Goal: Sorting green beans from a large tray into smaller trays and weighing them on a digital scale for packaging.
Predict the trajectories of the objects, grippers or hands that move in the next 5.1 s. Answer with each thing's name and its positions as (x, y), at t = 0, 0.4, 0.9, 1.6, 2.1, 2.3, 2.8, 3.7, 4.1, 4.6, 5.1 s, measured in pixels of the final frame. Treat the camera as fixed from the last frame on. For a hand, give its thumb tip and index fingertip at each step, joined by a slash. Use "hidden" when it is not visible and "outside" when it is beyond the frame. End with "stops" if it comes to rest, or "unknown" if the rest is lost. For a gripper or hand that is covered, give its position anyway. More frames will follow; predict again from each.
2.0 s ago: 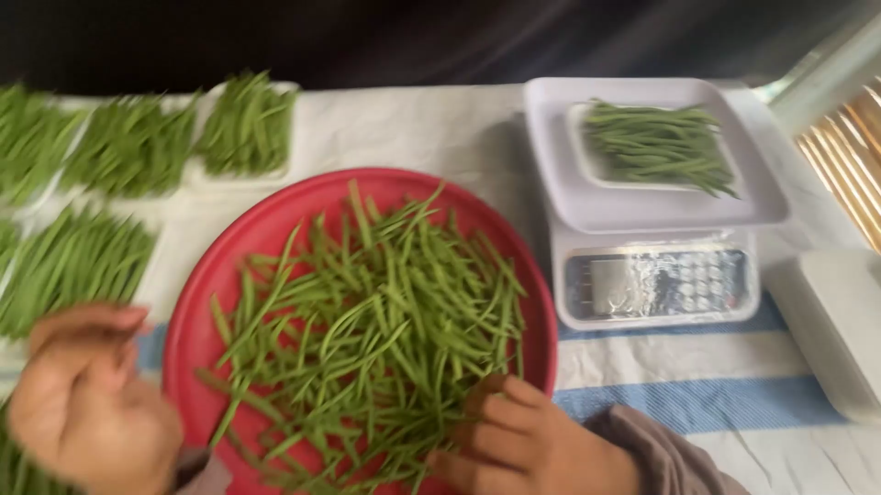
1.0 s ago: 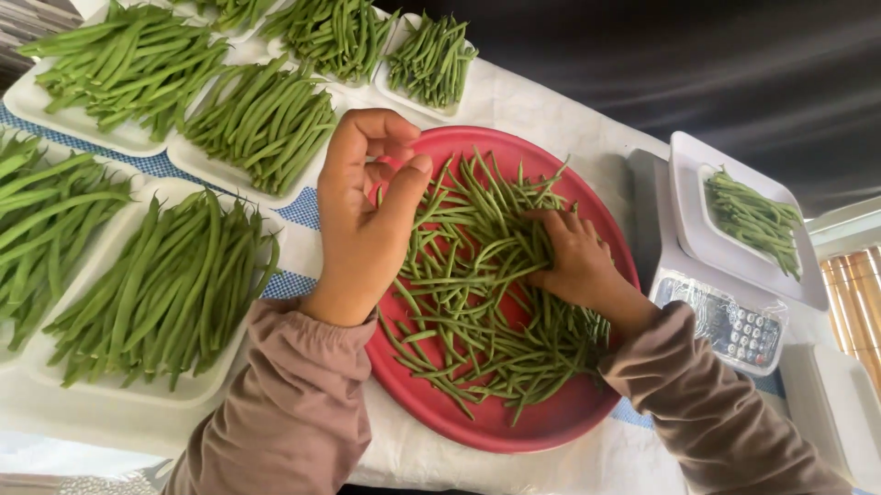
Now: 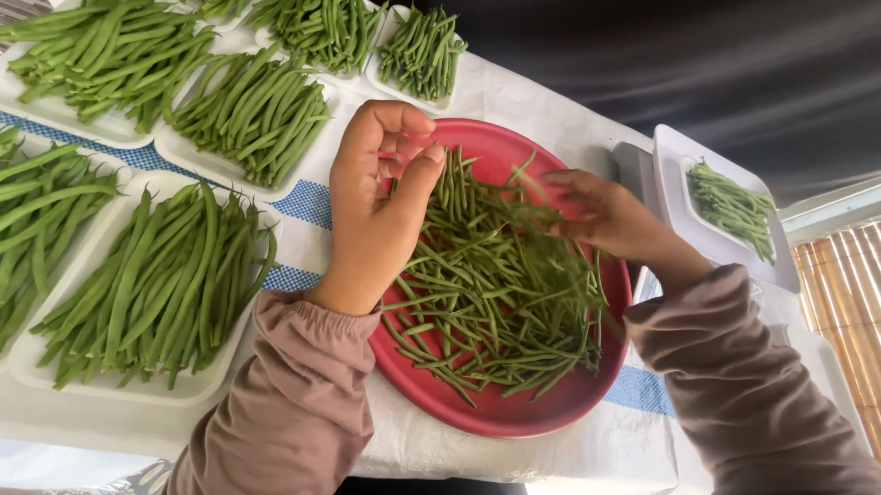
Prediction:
pile of loose green beans: (493, 275) (491, 279) (492, 271) (500, 248) (519, 239) (507, 241) stops
bundle of green beans: hidden hidden hidden hidden hidden hidden hidden (546, 256) (526, 264) (526, 279) (538, 306)
left hand: (433, 150)/(426, 134) (434, 151)/(428, 134) (438, 154)/(433, 135) (438, 154)/(435, 140) (442, 157)/(442, 147) (445, 158)/(442, 147) (450, 156)/(445, 149) (559, 266)/(560, 272) (536, 251)/(537, 248) (545, 268)/(552, 265) (562, 306)/(554, 308)
right hand: (553, 231)/(543, 180) (546, 302)/(525, 257) (539, 370)/(516, 269) (575, 277)/(565, 232) (606, 240)/(594, 197) (607, 231)/(609, 172) (620, 340)/(615, 345) (627, 282)/(616, 292) (581, 284)/(579, 279) (619, 304)/(606, 301) (592, 285)/(594, 273)

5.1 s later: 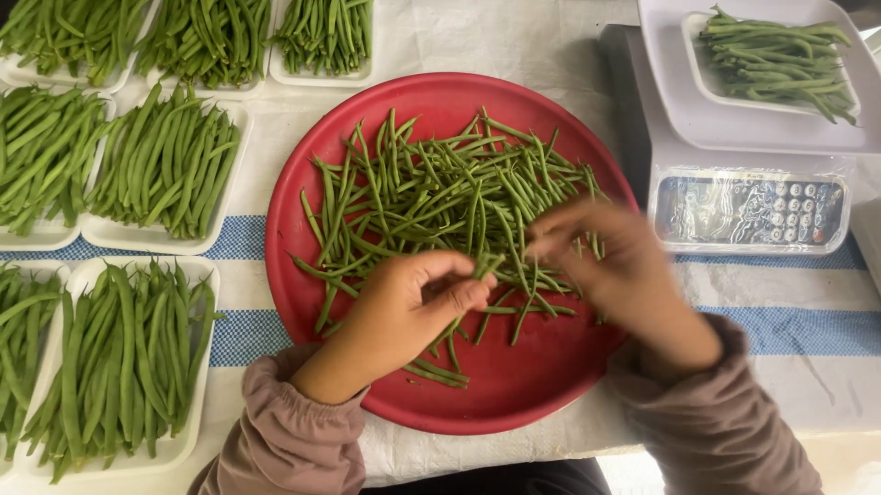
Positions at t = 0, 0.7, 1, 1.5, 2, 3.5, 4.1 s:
bundle of green beans: (465, 296) (432, 273) (449, 289) (459, 291) (455, 293) (450, 277) (458, 273)
left hand: (489, 291)/(491, 289) (440, 246)/(451, 231) (465, 272)/(481, 259) (478, 290)/(485, 274) (473, 285)/(480, 288) (463, 261)/(473, 267) (472, 263)/(477, 247)
right hand: (535, 249)/(534, 234) (570, 211)/(570, 209) (515, 273)/(493, 264) (497, 283)/(499, 267) (476, 276)/(467, 252) (539, 246)/(537, 236) (485, 263)/(487, 257)

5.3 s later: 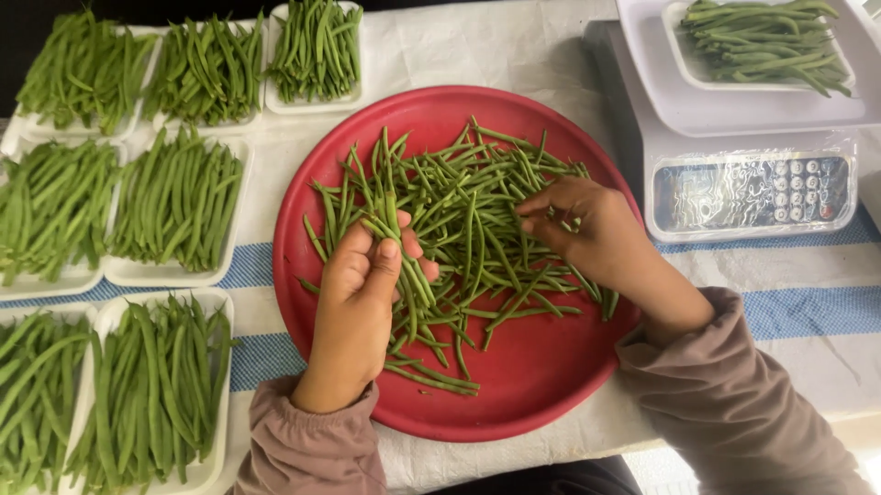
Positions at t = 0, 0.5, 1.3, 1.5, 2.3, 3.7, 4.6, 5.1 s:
bundle of green beans: (399, 258) (410, 268) (433, 269) (428, 269) (354, 261) (372, 254) (387, 255) (379, 255)
left hand: (385, 239)/(405, 221) (399, 243)/(419, 222) (427, 244)/(443, 222) (423, 240)/(448, 212) (317, 226)/(338, 212) (341, 220)/(366, 203) (365, 230)/(377, 200) (360, 230)/(377, 207)
right hand: (523, 225)/(518, 209) (471, 241)/(492, 226) (434, 264)/(451, 256) (421, 267)/(441, 260) (515, 245)/(539, 237) (450, 257)/(445, 257) (444, 263)/(437, 264) (461, 235)/(454, 222)

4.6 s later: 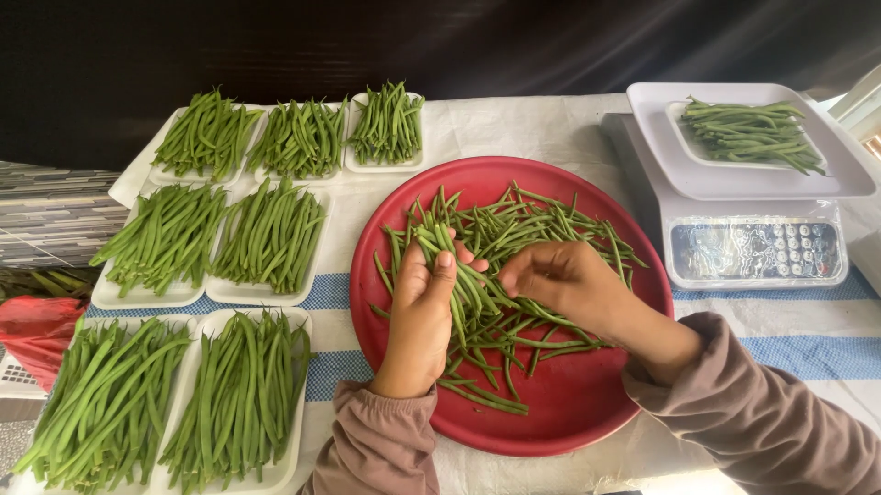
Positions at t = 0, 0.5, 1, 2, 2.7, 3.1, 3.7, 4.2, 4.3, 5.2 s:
bundle of green beans: (457, 275) (452, 274) (455, 276) (486, 287) (492, 293) (480, 293) (457, 281) (462, 277) (469, 281) (495, 281)
left hand: (443, 252)/(451, 232) (441, 252)/(452, 236) (444, 251)/(454, 239) (506, 292)/(508, 263) (508, 291)/(514, 268) (484, 274)/(490, 258) (445, 252)/(450, 236) (467, 262)/(473, 231) (481, 268)/(482, 233) (506, 286)/(520, 268)
right hand: (505, 282)/(498, 283) (519, 261)/(513, 250) (525, 252)/(518, 247) (496, 272)/(486, 238) (503, 256)/(499, 245) (563, 210)/(561, 202) (486, 356)/(508, 364) (505, 340)/(502, 331) (519, 285)/(509, 272) (509, 276)/(508, 234)

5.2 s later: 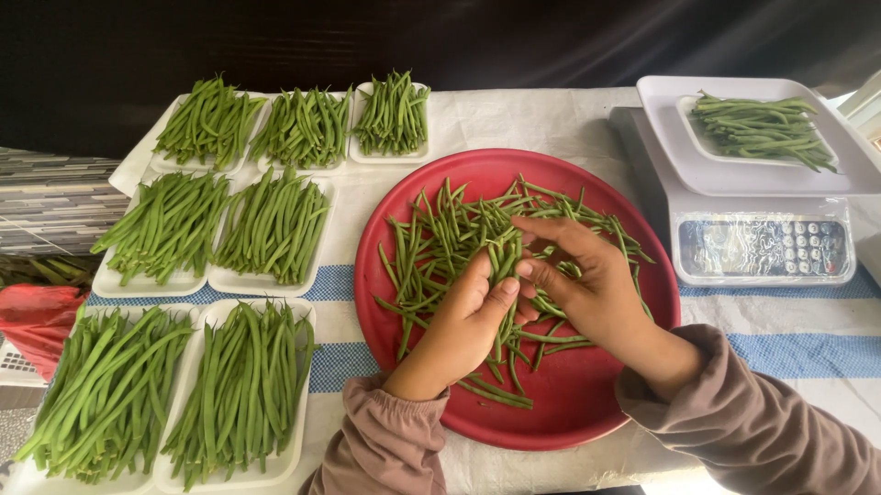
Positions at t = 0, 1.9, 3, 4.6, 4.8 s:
bundle of green beans: (502, 272) (660, 179) (747, 120) (755, 125) (755, 125)
right hand: (517, 268)/(518, 225) (709, 192)/(670, 190) (766, 126)/(772, 103) (632, 362)/(598, 340) (627, 365)/(597, 345)

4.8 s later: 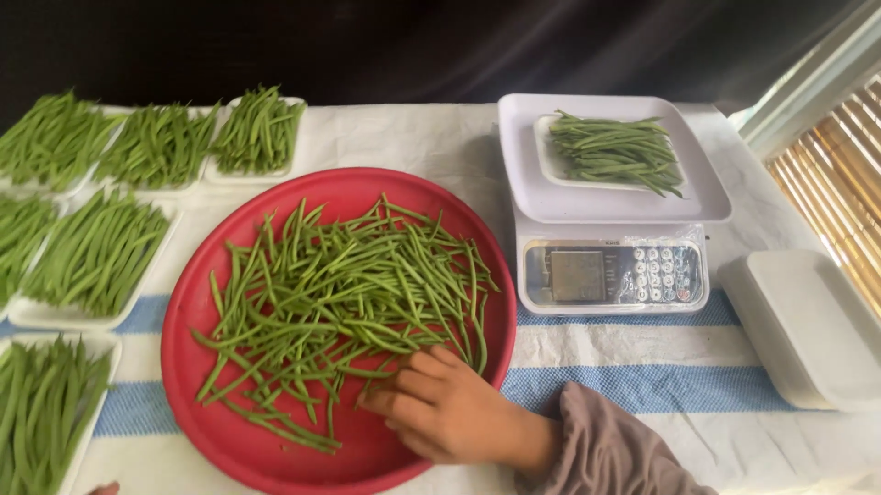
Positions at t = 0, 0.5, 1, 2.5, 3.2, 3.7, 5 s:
pile of loose green beans: (347, 302) (347, 302) (347, 302) (310, 288) (268, 310) stops
left hand: (132, 494)/(108, 450) outside outside (16, 287)/(8, 289) (57, 279)/(53, 281) (127, 280)/(127, 281) (215, 321)/(237, 303)
right hand: (387, 419)/(364, 396) (372, 441)/(351, 417) (370, 428)/(350, 408) (374, 289)/(366, 235) (411, 284)/(411, 251) (378, 283)/(380, 266) (416, 265)/(429, 267)

